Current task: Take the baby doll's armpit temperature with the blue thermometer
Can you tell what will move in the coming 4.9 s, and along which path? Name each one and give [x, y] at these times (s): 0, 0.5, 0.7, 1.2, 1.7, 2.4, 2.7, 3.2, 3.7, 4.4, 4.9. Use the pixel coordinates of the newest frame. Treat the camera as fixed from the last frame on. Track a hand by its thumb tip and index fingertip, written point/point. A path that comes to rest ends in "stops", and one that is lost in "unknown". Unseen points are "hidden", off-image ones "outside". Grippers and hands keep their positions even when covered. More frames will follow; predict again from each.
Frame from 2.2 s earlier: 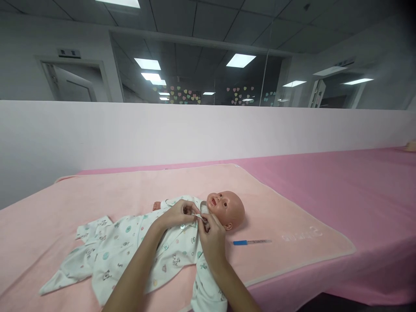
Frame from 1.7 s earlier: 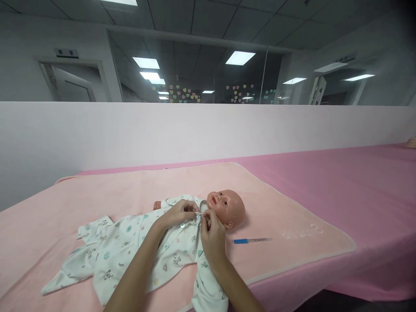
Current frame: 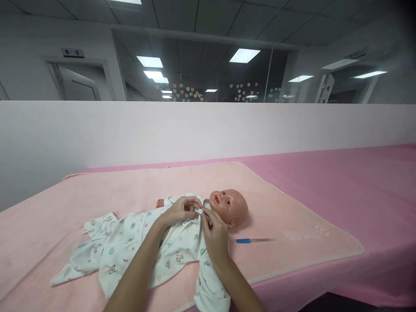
white patterned baby onesie: [167, 244] [167, 244] [167, 244] [167, 244] [163, 253] [163, 251] [161, 253] stops
left hand: [201, 216]/[203, 210] [203, 213]/[203, 207] [203, 214]/[203, 207] [201, 216]/[201, 206] [192, 227]/[194, 217] [178, 223]/[178, 219] [178, 227]/[181, 221] [182, 229]/[184, 223] [183, 230]/[184, 226] [181, 229]/[181, 218] [182, 229]/[179, 215]
right hand: [205, 215]/[200, 209] [205, 216]/[198, 210] [205, 216]/[200, 209] [204, 216]/[200, 214] [198, 223]/[187, 225] [188, 228]/[184, 226] [183, 226]/[178, 226] [187, 227]/[181, 229] stops

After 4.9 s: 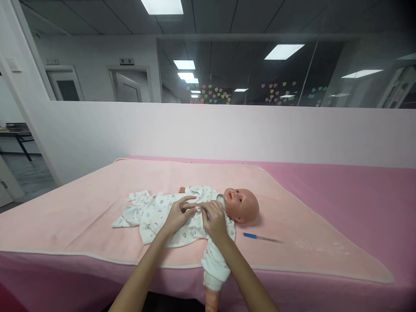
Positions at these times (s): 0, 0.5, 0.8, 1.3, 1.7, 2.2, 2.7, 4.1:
left hand: [198, 209]/[197, 199] [197, 209]/[200, 210] [202, 212]/[202, 209] [175, 207]/[185, 205] [173, 212]/[182, 211] [179, 214]/[185, 211] [183, 217]/[186, 213] [177, 213]/[178, 219]
right hand: [204, 209]/[198, 208] [205, 209]/[200, 210] [206, 208]/[201, 209] [207, 208]/[199, 208] [186, 216]/[184, 212] [189, 217]/[185, 215] [189, 212]/[185, 215] [191, 211]/[188, 214]

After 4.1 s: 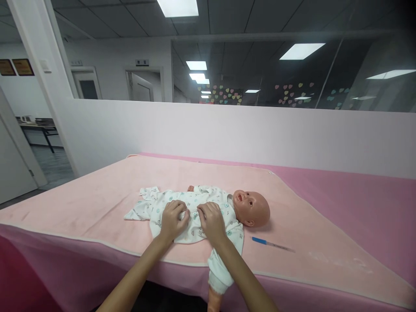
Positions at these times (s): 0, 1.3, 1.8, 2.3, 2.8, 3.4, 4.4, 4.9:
left hand: [187, 210]/[186, 215] [192, 210]/[193, 208] [199, 217]/[200, 217] [197, 216]/[201, 216] stops

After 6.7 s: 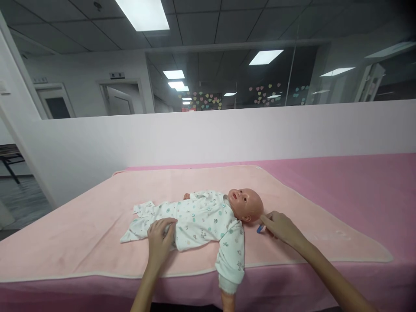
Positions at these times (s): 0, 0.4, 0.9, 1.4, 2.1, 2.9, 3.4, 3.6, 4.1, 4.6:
blue-capped thermometer: [264, 227] [251, 232] [220, 172] [222, 182] [249, 137] [290, 145] [301, 129] [223, 191] [233, 168] [246, 138]
right hand: [260, 217]/[265, 231] [241, 213]/[251, 229] [229, 162]/[229, 159] [237, 154]/[222, 169] [229, 153]/[221, 159] [263, 148]/[247, 165] [252, 154]/[260, 158] [249, 143]/[236, 155] unknown

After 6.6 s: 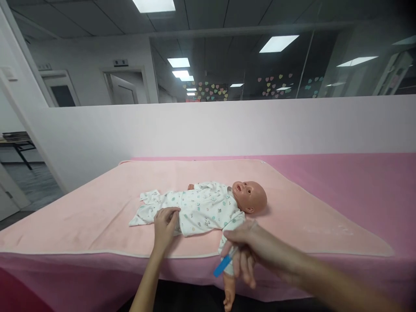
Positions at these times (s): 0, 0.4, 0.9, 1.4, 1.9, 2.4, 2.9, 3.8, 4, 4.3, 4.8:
blue-capped thermometer: [231, 256] [264, 223] [261, 218] stops
left hand: [176, 213]/[180, 212] [191, 211]/[196, 208] [231, 199]/[231, 197] [224, 200]/[226, 199] [224, 200]/[226, 200] [224, 199]/[225, 196] [222, 198]/[225, 195] [214, 203]/[214, 202] [212, 202]/[213, 201] stops
right hand: [249, 200]/[240, 214] [260, 211]/[257, 220] [277, 210]/[273, 211] [229, 196]/[222, 194] [230, 202]/[223, 198] [229, 197]/[229, 188] [228, 199]/[225, 192] [225, 201]/[219, 196] [214, 204]/[211, 198] [214, 204]/[212, 198] [218, 205]/[211, 199]

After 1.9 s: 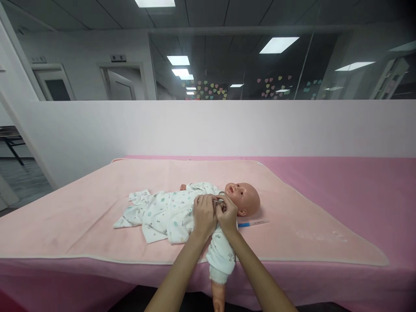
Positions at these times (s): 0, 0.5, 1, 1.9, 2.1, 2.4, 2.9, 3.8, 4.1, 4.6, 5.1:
left hand: [216, 203]/[218, 202] [216, 201]/[217, 199] [214, 201]/[217, 197] [205, 206]/[205, 204] [203, 205]/[204, 203] [202, 207]/[204, 205] [201, 207]/[203, 205] [200, 206]/[202, 206] [200, 204]/[202, 204] [201, 205]/[203, 205] [188, 211]/[192, 209]
right hand: [222, 205]/[215, 200] [221, 199]/[222, 191] [220, 201]/[217, 194] [216, 204]/[211, 199] [205, 207]/[202, 200] [205, 206]/[204, 200] [209, 208]/[202, 201] [203, 207]/[205, 198] unknown

